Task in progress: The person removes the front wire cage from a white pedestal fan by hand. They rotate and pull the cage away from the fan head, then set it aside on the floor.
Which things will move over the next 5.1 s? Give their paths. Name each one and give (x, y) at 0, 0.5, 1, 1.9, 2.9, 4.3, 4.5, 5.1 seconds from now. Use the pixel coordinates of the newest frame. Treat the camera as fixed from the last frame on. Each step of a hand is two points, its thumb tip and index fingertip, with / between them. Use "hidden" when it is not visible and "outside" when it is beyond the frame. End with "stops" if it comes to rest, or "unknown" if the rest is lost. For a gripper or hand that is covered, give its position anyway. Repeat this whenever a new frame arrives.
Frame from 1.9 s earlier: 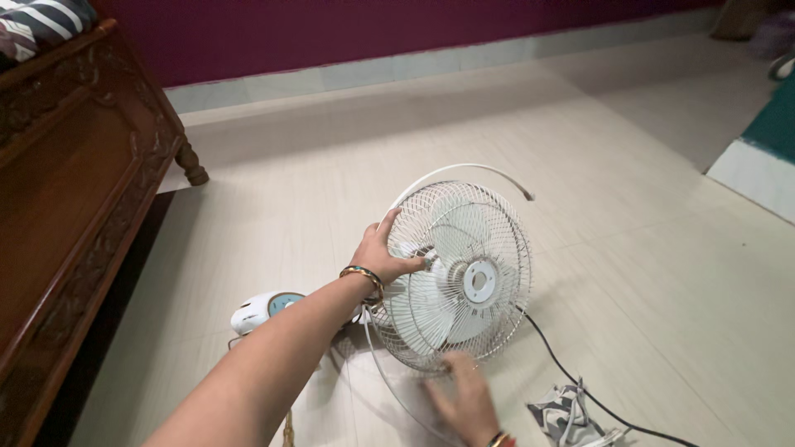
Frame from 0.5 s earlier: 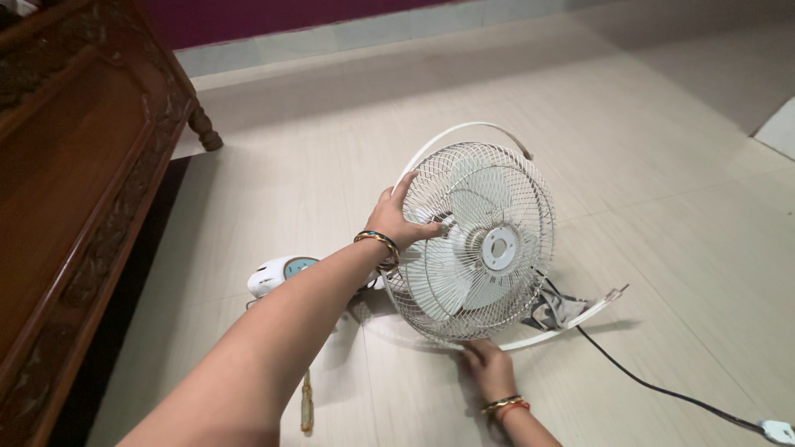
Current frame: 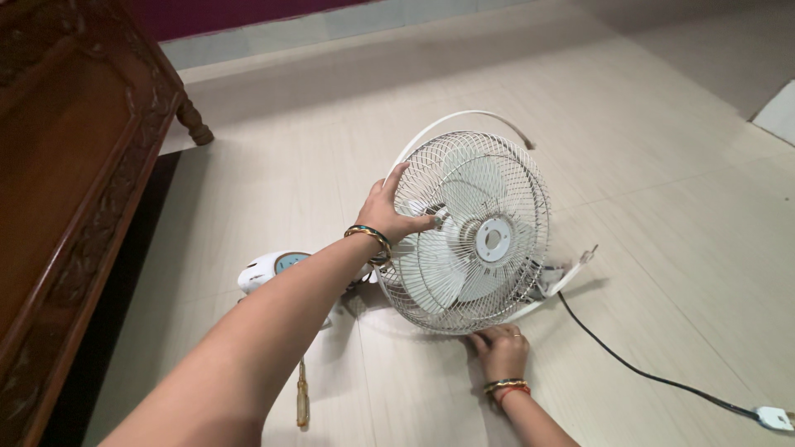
right hand: (471, 336)/(479, 333) (482, 328)/(486, 324) (499, 324)/(493, 319) (528, 283)/(530, 282) (572, 348)/(597, 373) (530, 270)/(534, 272) (537, 275)/(531, 275) (545, 255)/(536, 242)

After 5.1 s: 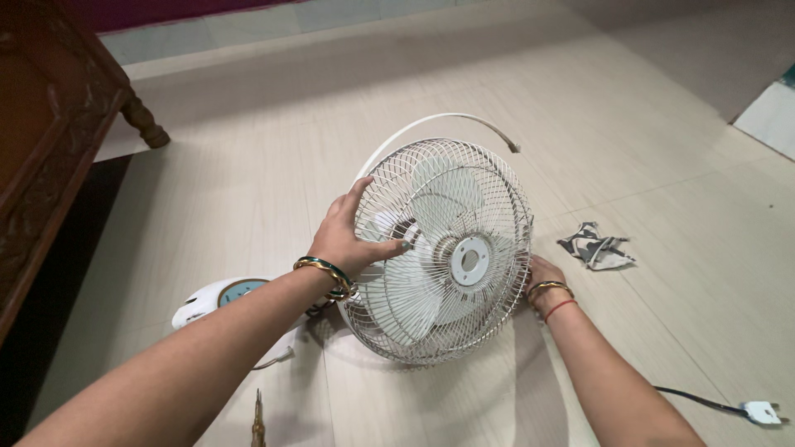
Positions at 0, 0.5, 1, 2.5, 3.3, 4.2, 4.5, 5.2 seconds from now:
white fan with wire cage: (437, 251) (437, 252) (437, 254) (437, 254) (435, 257) (437, 252) (471, 232) (413, 235)
white plastic cage rim band: (440, 115) (439, 116) (439, 117) (443, 124) (440, 128) (429, 125) (408, 83) (241, 38)
left hand: (401, 253)/(369, 178) (403, 252)/(369, 178) (401, 252)/(367, 178) (406, 243)/(364, 185) (408, 218)/(375, 185) (386, 236)/(365, 197) (383, 271)/(365, 221) (315, 333)/(292, 252)
right hand: (527, 263)/(518, 250) (517, 269)/(510, 256) (524, 241)/(513, 241) (531, 222)/(499, 231) (531, 224)/(502, 231) (541, 207)/(526, 212) (572, 141)/(575, 141) (458, 132)/(517, 36)

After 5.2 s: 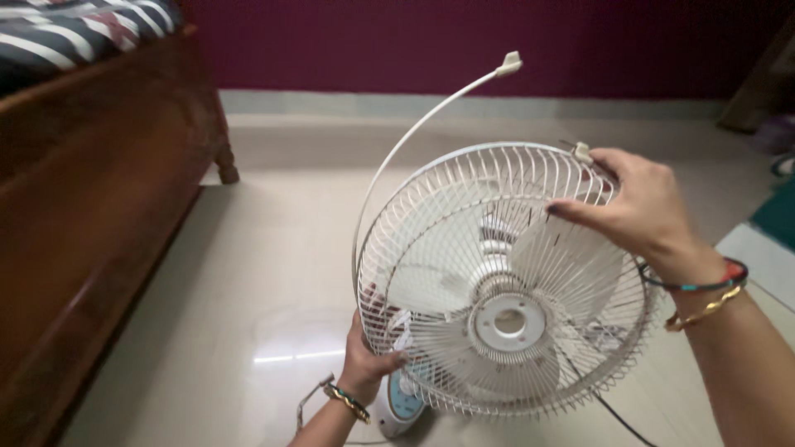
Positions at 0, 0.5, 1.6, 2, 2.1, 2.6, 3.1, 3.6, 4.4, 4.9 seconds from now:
white fan with wire cage: (503, 283) (492, 298) (475, 304) (488, 303) (488, 302) (507, 299) (511, 299) (506, 297) (495, 319) (491, 321)
white plastic cage rim band: (410, 132) (393, 156) (356, 163) (398, 168) (402, 166) (448, 171) (479, 174) (507, 194) (515, 241) (512, 239)
left hand: (407, 357)/(381, 290) (399, 379)/(373, 304) (399, 371)/(361, 299) (398, 365)/(351, 274) (399, 363)/(354, 271) (423, 340)/(386, 246) (439, 331)/(398, 242) (459, 309)/(428, 231) (471, 316)/(454, 244) (469, 314)/(450, 244)
right hand: (552, 210)/(591, 158) (538, 235)/(580, 167) (497, 237)/(546, 165) (515, 249)/(571, 173) (518, 249)/(574, 175) (547, 246)/(596, 194) (563, 249)/(602, 206) (568, 267)/(593, 240) (553, 312)/(570, 293) (559, 305)/(568, 291)

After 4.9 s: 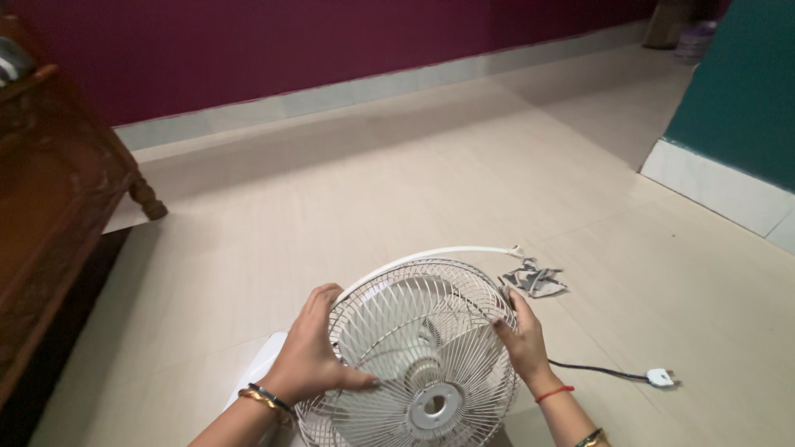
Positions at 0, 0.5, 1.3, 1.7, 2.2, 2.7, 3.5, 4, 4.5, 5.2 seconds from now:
white plastic cage rim band: (425, 253) (420, 251) (420, 244) (413, 248) stops
left hand: (373, 382)/(342, 287) (371, 373)/(339, 282) (370, 363)/(338, 288) (367, 363)/(335, 290) (368, 361)/(333, 288) (372, 357)/(338, 288) stops
right hand: (494, 318)/(507, 288) (465, 372)/(516, 313) (447, 388)/(458, 336) (450, 385)/(458, 337) (450, 386)/(455, 338) (449, 385)/(457, 336) (446, 385)/(456, 329) (448, 384)/(458, 329) (448, 384)/(457, 334) (449, 384)/(456, 336)

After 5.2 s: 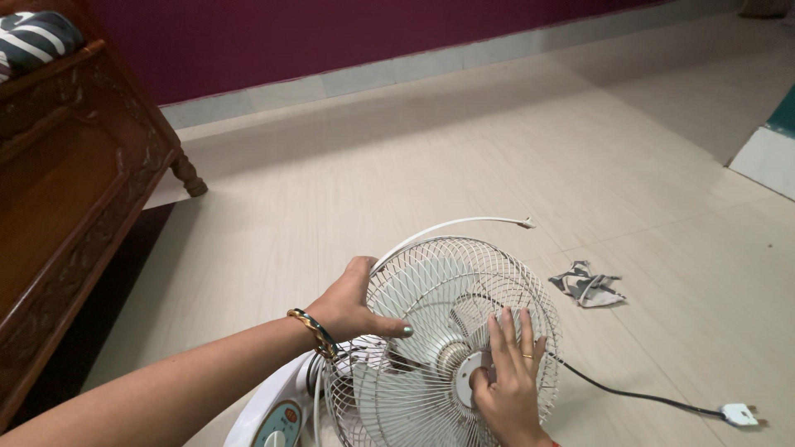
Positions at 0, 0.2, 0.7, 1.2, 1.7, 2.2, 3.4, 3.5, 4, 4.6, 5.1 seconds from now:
left hand: (406, 331)/(375, 264) (407, 330)/(375, 266) (408, 329)/(377, 267) (405, 330)/(381, 255) (407, 333)/(395, 245) (404, 346)/(397, 243) (405, 344)/(395, 245) (404, 344)/(395, 244) (402, 343)/(393, 244) (400, 345)/(393, 244) (397, 348)/(390, 246)
right hand: (483, 369)/(494, 320) (484, 369)/(496, 318) (483, 368)/(495, 319) (483, 367)/(494, 317) (482, 367)/(492, 316) (482, 366)/(491, 312) (484, 371)/(496, 310) (490, 364)/(509, 310) (538, 342)/(544, 333) (534, 342)/(533, 338) (533, 340)/(536, 337)

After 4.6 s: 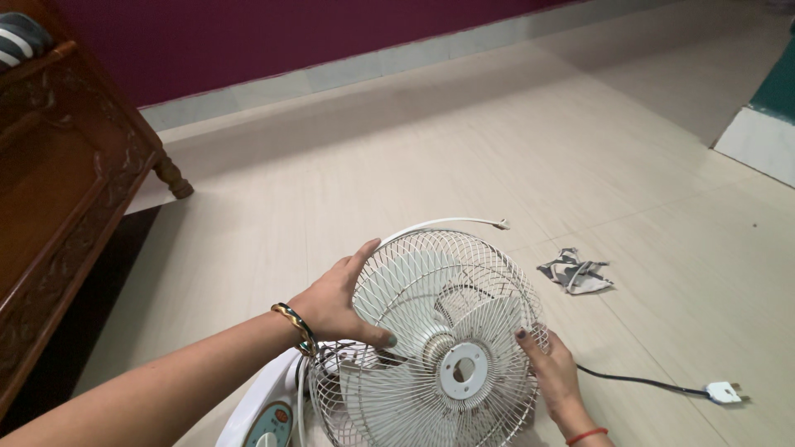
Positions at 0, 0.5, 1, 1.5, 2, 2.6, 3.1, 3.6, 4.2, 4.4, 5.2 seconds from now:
left hand: (385, 343)/(375, 241) (382, 346)/(372, 243) (381, 342)/(373, 241) (383, 340)/(372, 242) (382, 339)/(375, 237) (380, 341)/(380, 233) (385, 340)/(389, 231) (385, 336)/(400, 228) stops
right hand: (522, 332)/(522, 329) (521, 330)/(525, 327) (519, 330)/(523, 333) (519, 331)/(520, 328) (521, 330)/(522, 327) (519, 330)/(518, 328) (519, 330)/(521, 327) (520, 330)/(521, 326) (521, 330)/(523, 325) (528, 328)/(520, 324) (531, 330)/(552, 323)

